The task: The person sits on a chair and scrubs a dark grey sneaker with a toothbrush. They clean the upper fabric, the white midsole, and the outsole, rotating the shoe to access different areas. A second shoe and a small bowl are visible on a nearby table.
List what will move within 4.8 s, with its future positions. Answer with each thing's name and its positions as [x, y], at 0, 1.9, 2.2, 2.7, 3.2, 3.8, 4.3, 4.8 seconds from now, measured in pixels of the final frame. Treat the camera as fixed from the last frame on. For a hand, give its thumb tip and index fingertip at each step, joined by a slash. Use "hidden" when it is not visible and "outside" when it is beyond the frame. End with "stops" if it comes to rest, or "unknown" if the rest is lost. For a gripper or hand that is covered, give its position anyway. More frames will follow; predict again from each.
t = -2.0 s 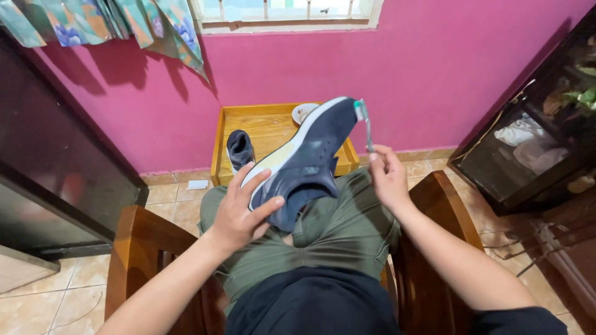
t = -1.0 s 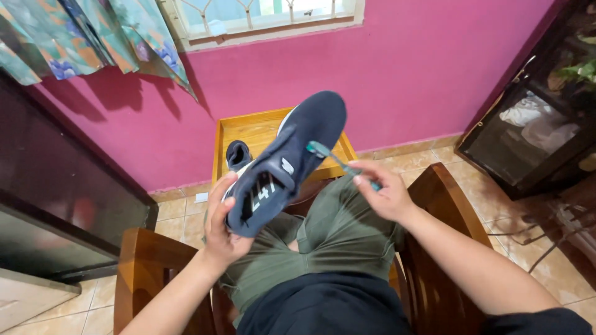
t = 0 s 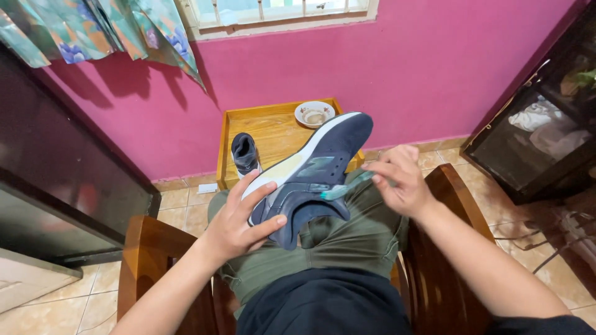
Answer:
dark grey sneaker with white sole: [309, 175] [266, 170] [271, 163] [278, 182] [282, 186] [283, 170] [302, 170] [300, 172]
clear green toothbrush: [352, 184] hidden [341, 112] [325, 183] [302, 192] [372, 113] [381, 154] [379, 166]
left hand: [267, 238]/[290, 220] [246, 224]/[268, 199] [243, 214]/[266, 203] [253, 214]/[273, 221] [258, 216]/[277, 226] [257, 224]/[262, 193] [271, 186]/[242, 146] [275, 204]/[232, 184]
right hand: [372, 177]/[365, 169] [531, 334]/[471, 259] [355, 135]/[343, 141] [338, 195]/[333, 185] [323, 208]/[320, 197] [354, 137]/[351, 135] [366, 182]/[359, 153] [369, 177]/[359, 158]

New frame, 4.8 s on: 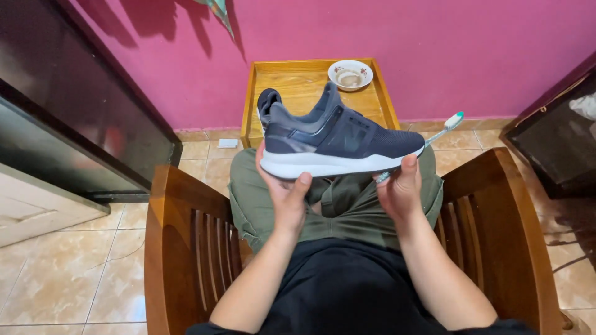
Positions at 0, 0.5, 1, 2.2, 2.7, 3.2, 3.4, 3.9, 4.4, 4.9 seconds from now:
dark grey sneaker with white sole: [337, 140] [328, 152] [297, 167] [280, 167] [283, 167] [283, 165] [284, 168] [272, 164] [278, 167] [286, 170]
clear green toothbrush: [426, 143] [426, 136] [406, 138] [358, 159] [356, 148] [363, 141] [353, 159] [359, 151] [366, 142] [365, 156]
left hand: [309, 172]/[262, 145] [332, 178]/[314, 153] [330, 186]/[319, 171] [338, 161]/[321, 162] [337, 157]/[318, 161] [339, 161]/[319, 162] [343, 160]/[322, 160] [316, 174]/[308, 169] [311, 180]/[311, 167] [316, 190]/[308, 171]
right hand: [413, 154]/[403, 131] [406, 158]/[397, 133] [404, 158]/[383, 164] [371, 170]/[371, 181] [370, 169]/[371, 177] [375, 163]/[373, 173] [363, 171]/[367, 187] [366, 170]/[366, 181] [378, 166]/[374, 172] [376, 169]/[374, 174]

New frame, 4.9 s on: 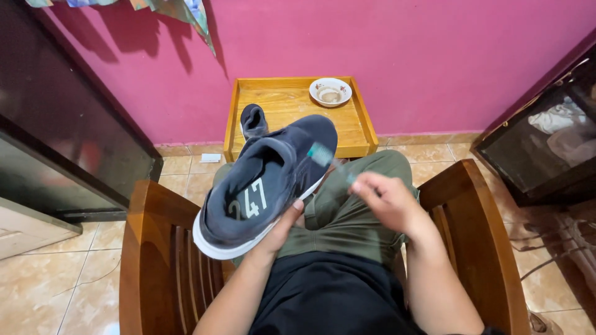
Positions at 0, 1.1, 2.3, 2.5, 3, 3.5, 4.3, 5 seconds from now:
dark grey sneaker with white sole: [266, 184] [281, 180] [280, 186] [276, 186] [265, 179] [259, 179] [250, 176] [269, 171]
clear green toothbrush: [343, 170] [338, 167] [350, 159] [334, 182] [366, 148] [337, 170] [332, 162] [341, 182]
left hand: [297, 204]/[288, 186] [290, 209]/[288, 191] [296, 209]/[296, 190] [296, 209]/[296, 190] [290, 205]/[276, 175] [294, 198]/[278, 176] [281, 192]/[273, 173] [289, 205]/[281, 182]
right hand: [353, 182]/[352, 187] [349, 186]/[346, 199] [361, 175]/[360, 190] [351, 197]/[356, 216] [376, 170]/[373, 162] [356, 191]/[347, 178] [347, 184]/[340, 170] [355, 189]/[352, 191]

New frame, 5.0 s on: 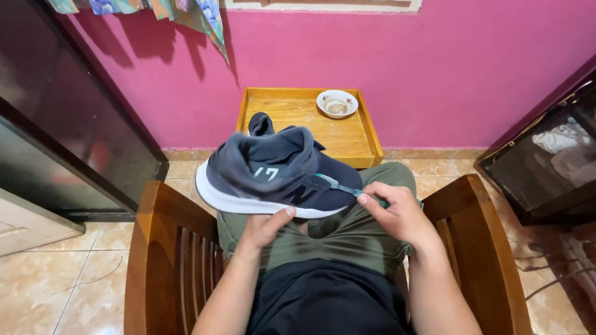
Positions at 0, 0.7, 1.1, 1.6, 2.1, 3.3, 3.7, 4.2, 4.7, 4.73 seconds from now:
dark grey sneaker with white sole: [277, 177] [288, 192] [289, 189] [278, 166] [261, 178] [267, 179] [266, 181] [272, 183] stops
clear green toothbrush: [348, 190] [351, 191] [355, 185] [350, 201] [341, 166] [324, 194] [324, 179] [318, 195] [324, 183] [323, 187]
left hand: [296, 210]/[289, 187] [259, 177]/[284, 180] [260, 168]/[288, 176] [261, 179]/[278, 172] [301, 184]/[283, 182] [309, 185]/[298, 187] [304, 194]/[292, 194] [305, 205]/[292, 198] [312, 212]/[297, 204] [311, 211]/[297, 203]
right hand: [362, 197]/[358, 199] [364, 197]/[365, 192] [366, 192]/[368, 188] [370, 209]/[367, 206] [358, 188]/[350, 176] [342, 205]/[333, 194] [341, 200]/[334, 187] [341, 212]/[333, 201] [347, 210]/[338, 197] [347, 209]/[338, 197]

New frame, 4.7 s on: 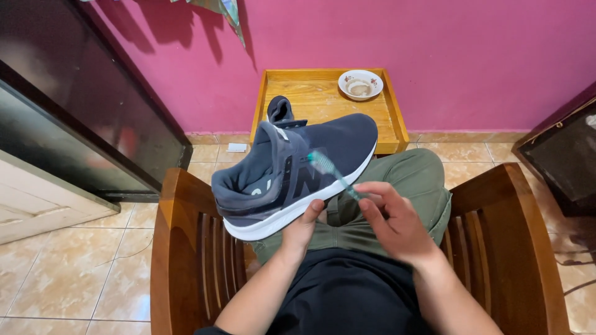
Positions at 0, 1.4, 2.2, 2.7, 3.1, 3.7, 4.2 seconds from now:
dark grey sneaker with white sole: [292, 174] [296, 164] stops
clear green toothbrush: [341, 179] [361, 187] [365, 176] [366, 177] [367, 177] [363, 186] [367, 187]
left hand: [329, 202]/[315, 192] [317, 191]/[297, 169] [321, 189]/[301, 173] [320, 187]/[300, 169] [322, 187]/[295, 169] [314, 184]/[289, 157] [322, 189]/[292, 168]
right hand: [366, 203]/[356, 190] [386, 197]/[371, 185] [392, 195]/[379, 181] [392, 193]/[380, 182] [392, 195]/[379, 182] [386, 193]/[371, 183] [390, 197]/[376, 185]

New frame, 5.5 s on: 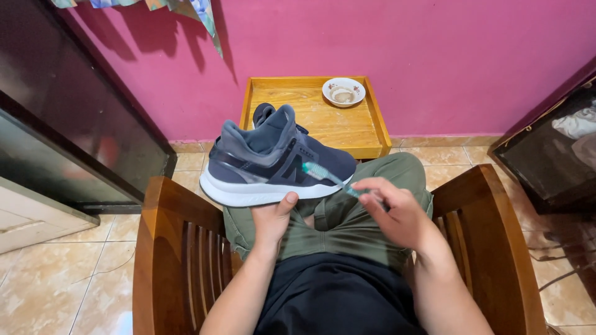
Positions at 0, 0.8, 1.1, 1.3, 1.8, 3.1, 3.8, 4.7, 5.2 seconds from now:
dark grey sneaker with white sole: [276, 164] [273, 168] [273, 169] [274, 170] [274, 164] [300, 183] [304, 184] [282, 169] [286, 171]
clear green toothbrush: [340, 183] [312, 194] [320, 186] [323, 176] [322, 186] [347, 188] [369, 162] [338, 164] [323, 177]
left hand: [303, 190]/[279, 177] [306, 190]/[294, 186] [303, 188]/[289, 181] [303, 185]/[285, 177] [293, 185]/[264, 167] [288, 191]/[271, 144] [295, 196]/[275, 143] [304, 193]/[281, 179] [292, 195]/[271, 179]
right hand: [365, 198]/[355, 187] [334, 209]/[329, 200] [340, 203]/[333, 193] [343, 199]/[336, 189] [344, 201]/[336, 193] [365, 196]/[355, 186] [387, 178]/[382, 166] [360, 195]/[355, 177] [341, 207]/[335, 194]

